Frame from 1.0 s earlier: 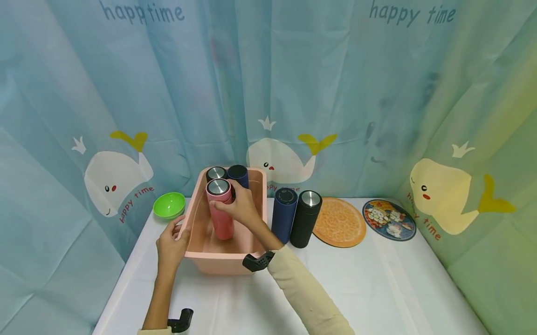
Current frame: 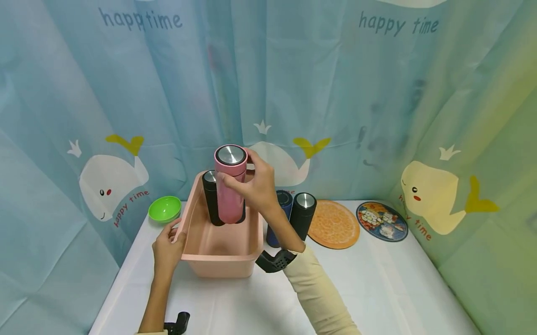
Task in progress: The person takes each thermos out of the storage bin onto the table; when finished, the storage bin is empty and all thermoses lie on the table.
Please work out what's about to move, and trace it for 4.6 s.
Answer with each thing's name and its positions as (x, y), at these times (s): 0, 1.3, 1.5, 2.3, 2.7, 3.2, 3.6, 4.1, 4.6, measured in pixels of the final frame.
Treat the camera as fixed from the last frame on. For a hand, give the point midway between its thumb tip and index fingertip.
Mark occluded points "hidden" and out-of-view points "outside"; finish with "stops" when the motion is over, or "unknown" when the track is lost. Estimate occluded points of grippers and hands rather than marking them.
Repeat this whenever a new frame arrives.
pink thermos: (231, 185) (284, 200) (286, 206) (285, 228) (283, 234) stops
right hand: (238, 163) (298, 176) (299, 184) (297, 211) (296, 219) (294, 223) stops

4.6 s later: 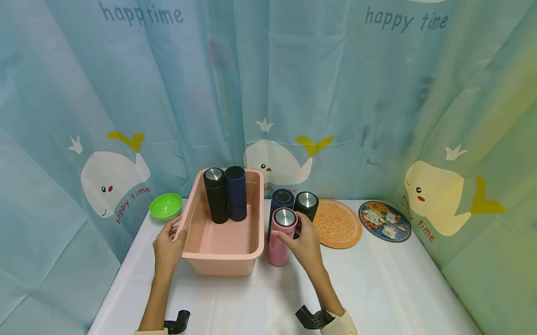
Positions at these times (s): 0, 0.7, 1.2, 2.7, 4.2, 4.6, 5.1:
right hand: (293, 223) (292, 223) (294, 222) (288, 200) (246, 197) (247, 189) (247, 179)

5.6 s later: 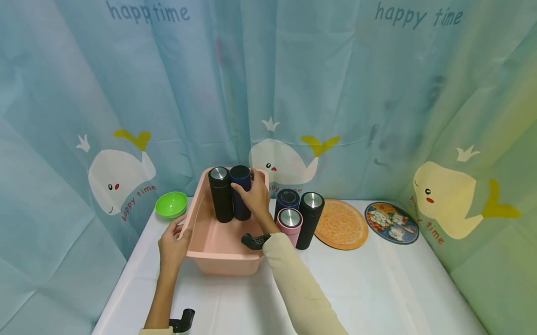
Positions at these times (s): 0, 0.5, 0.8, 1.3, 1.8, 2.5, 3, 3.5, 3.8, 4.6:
navy blue thermos: (241, 193) (241, 193) (241, 192) (242, 193) (242, 193) (243, 195) (242, 198) (240, 202) (237, 204) (229, 199)
right hand: (253, 176) (252, 176) (252, 177) (252, 177) (253, 179) (252, 179) (251, 180) (250, 184) (247, 186) (239, 178)

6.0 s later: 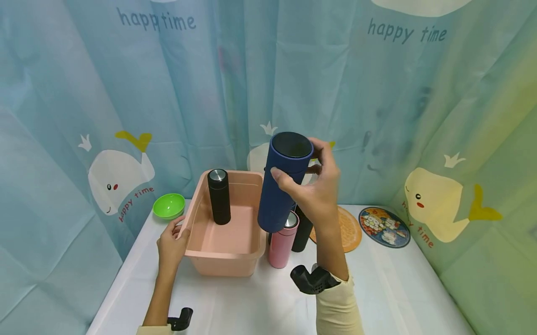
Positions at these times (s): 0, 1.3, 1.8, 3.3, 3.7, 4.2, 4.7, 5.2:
navy blue thermos: (282, 182) (327, 206) (321, 225) (307, 240) (307, 240) (307, 240) (305, 239) (303, 242)
right hand: (298, 156) (342, 186) (337, 209) (321, 229) (321, 230) (322, 230) (324, 228) (326, 221)

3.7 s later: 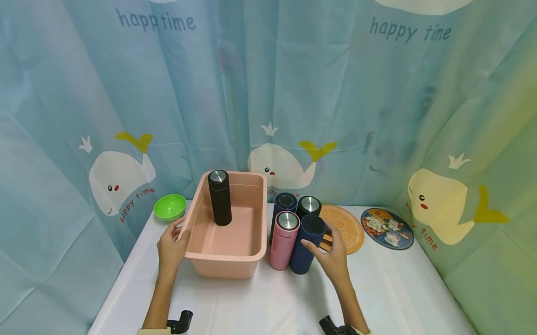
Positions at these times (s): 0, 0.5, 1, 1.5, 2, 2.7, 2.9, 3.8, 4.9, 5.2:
right hand: (323, 232) (323, 232) (325, 230) (328, 223) (329, 211) (305, 204) (289, 206) (241, 217) (232, 200) (232, 196)

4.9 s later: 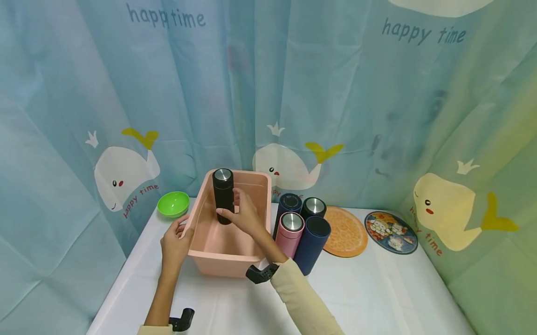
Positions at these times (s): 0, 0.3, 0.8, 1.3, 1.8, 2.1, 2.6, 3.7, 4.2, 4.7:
black thermos with steel lid: (224, 196) (224, 196) (224, 196) (224, 196) (224, 196) (224, 196) (224, 197) (227, 195) (225, 191) (231, 186)
right hand: (237, 199) (237, 195) (236, 185) (234, 181) (234, 181) (233, 182) (233, 183) (235, 180) (235, 173) (240, 167)

